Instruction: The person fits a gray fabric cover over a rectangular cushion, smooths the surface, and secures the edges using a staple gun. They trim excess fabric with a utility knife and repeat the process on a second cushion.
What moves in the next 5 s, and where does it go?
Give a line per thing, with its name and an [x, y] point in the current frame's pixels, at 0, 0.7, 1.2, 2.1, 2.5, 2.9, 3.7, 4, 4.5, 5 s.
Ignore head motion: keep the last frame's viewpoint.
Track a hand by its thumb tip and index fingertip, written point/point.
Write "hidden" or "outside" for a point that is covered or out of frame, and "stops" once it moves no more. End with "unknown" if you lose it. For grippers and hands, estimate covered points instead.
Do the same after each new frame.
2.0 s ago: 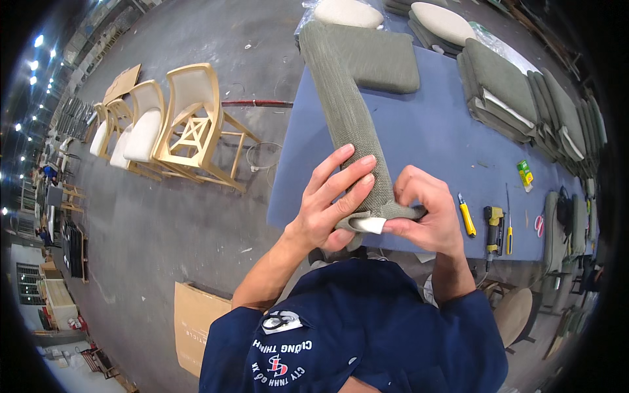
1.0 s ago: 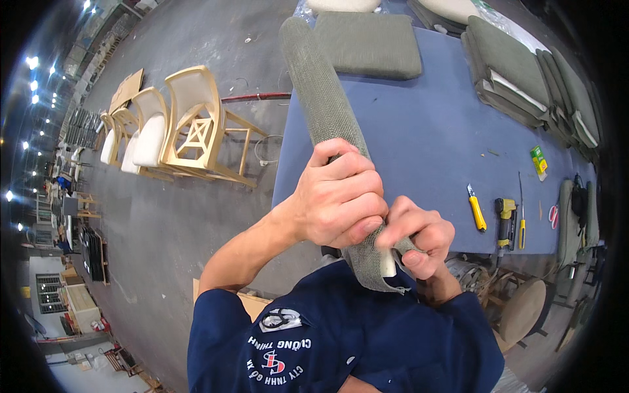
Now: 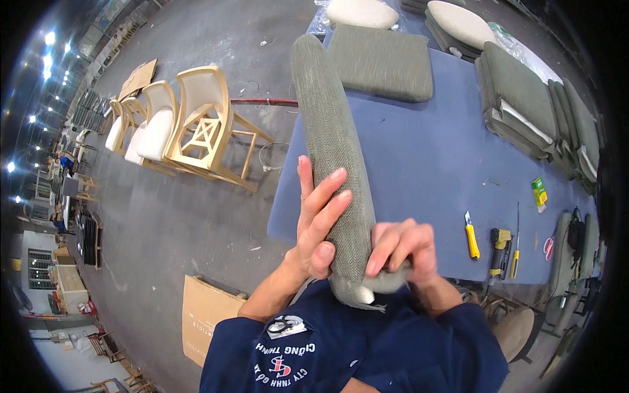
gray-green fabric-covered cushion: [337, 157] [338, 154] [338, 165] [338, 176] [340, 137] [343, 135] [332, 161] [334, 126] [325, 119] [336, 98]
left hand: [323, 250]/[334, 186] [330, 183]/[293, 119] [328, 218]/[310, 149] [317, 239]/[310, 161] [313, 159]/[304, 98] [270, 147]/[274, 114] [311, 203]/[301, 137] [274, 164]/[302, 99] [268, 162]/[292, 99] [290, 84]/[310, 57]
right hand: [426, 247]/[400, 262] [370, 152]/[360, 115] [356, 150]/[351, 118] [378, 168]/[368, 124] [373, 135]/[361, 91] [488, 114]/[454, 60] [352, 149]/[355, 119] [381, 105]/[381, 70] [355, 131]/[351, 100] [405, 50]/[390, 34]

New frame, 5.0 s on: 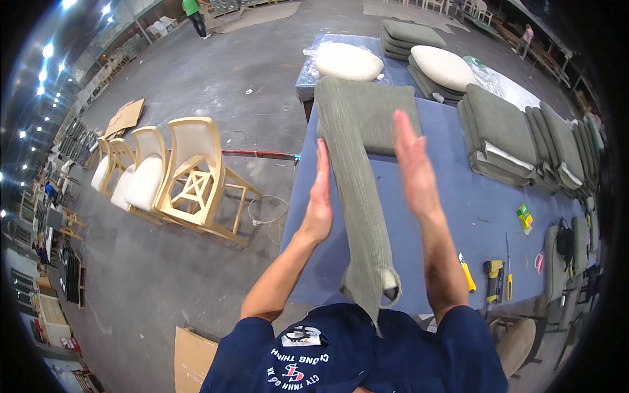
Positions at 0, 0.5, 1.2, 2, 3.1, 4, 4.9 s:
gray-green fabric-covered cushion: [356, 182] [349, 173] [332, 181] [322, 211] [311, 226] [382, 202] [396, 185]
left hand: [315, 169]/[326, 136] [324, 150]/[329, 112] [278, 153]/[294, 117] [281, 143]/[288, 119] [237, 249]/[243, 207] [398, 280]/[395, 228] [398, 275]/[423, 228]
right hand: [422, 140]/[401, 114] [365, 150]/[355, 137] [383, 109]/[361, 77] [334, 163]/[334, 145] [348, 234]/[353, 218] [413, 267]/[411, 244] [458, 259]/[434, 265]

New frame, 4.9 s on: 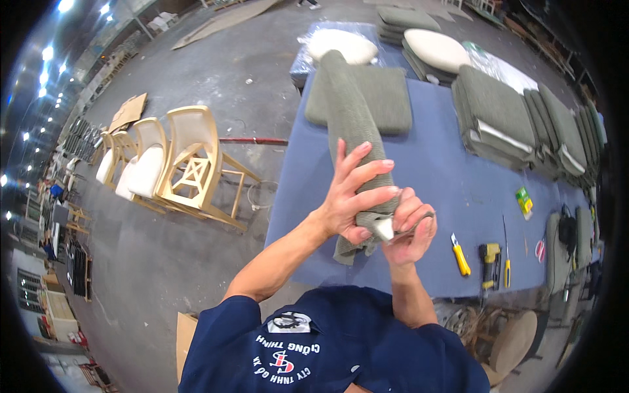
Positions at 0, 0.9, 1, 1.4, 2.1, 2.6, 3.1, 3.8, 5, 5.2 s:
gray-green fabric-covered cushion: [354, 142] [410, 169] [413, 171] [410, 203] [353, 226] [346, 229] [221, 272] [226, 258] [270, 243] [270, 244]
left hand: [361, 236]/[389, 188] [341, 183]/[355, 193] [337, 181]/[355, 190] [284, 155]/[308, 147] [220, 214]/[243, 200] [210, 239]/[238, 223] [190, 269]/[208, 256] [172, 265]/[176, 250] [248, 259]/[254, 251] [245, 258]/[249, 251]
right hand: [428, 221]/[403, 228] [455, 174]/[475, 154] [461, 201]/[480, 175] [509, 225]/[500, 204] [473, 238]/[457, 223] [438, 215]/[429, 205] [356, 194]/[361, 207] [242, 253]/[259, 254] [235, 250]/[250, 248] [235, 245]/[247, 242]

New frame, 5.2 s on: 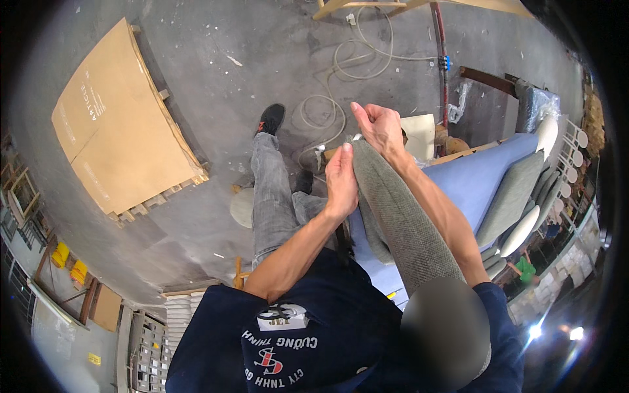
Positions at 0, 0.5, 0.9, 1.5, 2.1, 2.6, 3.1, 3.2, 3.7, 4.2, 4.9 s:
gray-green fabric-covered cushion: [408, 241] [401, 234] [397, 243] [410, 254] [394, 256] [381, 257] [414, 311] [398, 293] [467, 338] [417, 354] [401, 338]
left hand: [344, 145]/[361, 152] [345, 134]/[360, 145] [345, 130]/[358, 139] [414, 313]/[456, 250] [370, 135]/[382, 142] [391, 214]/[407, 202] [369, 319]/[396, 269] [344, 367]/[386, 302] [403, 284]/[415, 254] [384, 356]/[402, 352] [360, 355]/[413, 291]
right hand: [352, 106]/[366, 126] [360, 96]/[363, 115] [356, 100]/[356, 115] [363, 97]/[360, 112] [362, 99]/[360, 114] [360, 111]/[360, 116] [437, 271]/[427, 256] [428, 283]/[419, 262] [517, 350]/[524, 329] [428, 336]/[393, 303] [362, 201]/[338, 216]

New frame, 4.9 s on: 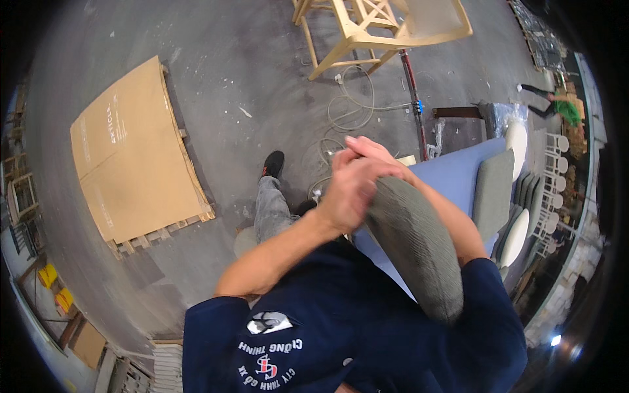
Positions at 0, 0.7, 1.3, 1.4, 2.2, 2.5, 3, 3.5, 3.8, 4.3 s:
gray-green fabric-covered cushion: [415, 241] [396, 225] [399, 228] [399, 228] [397, 246] [398, 242] [409, 238] [465, 250] [475, 302] [467, 305]
left hand: [377, 189]/[402, 171] [314, 165]/[319, 161] [325, 163]/[340, 166] [326, 163]/[340, 164] [318, 136]/[329, 130] [340, 157]/[355, 157] [364, 196]/[384, 168] [457, 287]/[490, 251] [466, 322]/[479, 295] [468, 309]/[469, 289]
right hand: [354, 133]/[341, 164] [329, 148]/[333, 165] [315, 152]/[321, 158] [315, 152]/[321, 157] [316, 151]/[320, 152] [312, 151]/[315, 152] [391, 171]/[389, 162] [442, 280]/[441, 268] [459, 304]/[464, 284] [455, 332]/[461, 304]

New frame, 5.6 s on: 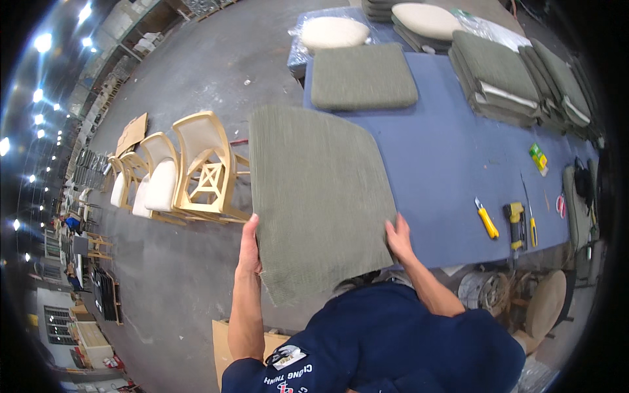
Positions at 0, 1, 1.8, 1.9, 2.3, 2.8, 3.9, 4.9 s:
gray-green fabric-covered cushion: [319, 201] [327, 196] [293, 206] [293, 206] [279, 213] [292, 225] [311, 238] [372, 205]
left hand: [256, 219]/[266, 208] [249, 203]/[258, 165] [264, 206]/[242, 189] [265, 210]/[246, 190] [255, 225]/[237, 204] [250, 246]/[231, 228] [277, 287]/[273, 278] [382, 148]/[374, 139]
right hand: [388, 224]/[397, 215] [348, 135]/[345, 122] [292, 102]/[259, 77] [285, 161]/[273, 133] [236, 115]/[214, 103] [297, 185]/[294, 173] [349, 186]/[358, 192] [393, 254]/[416, 242]

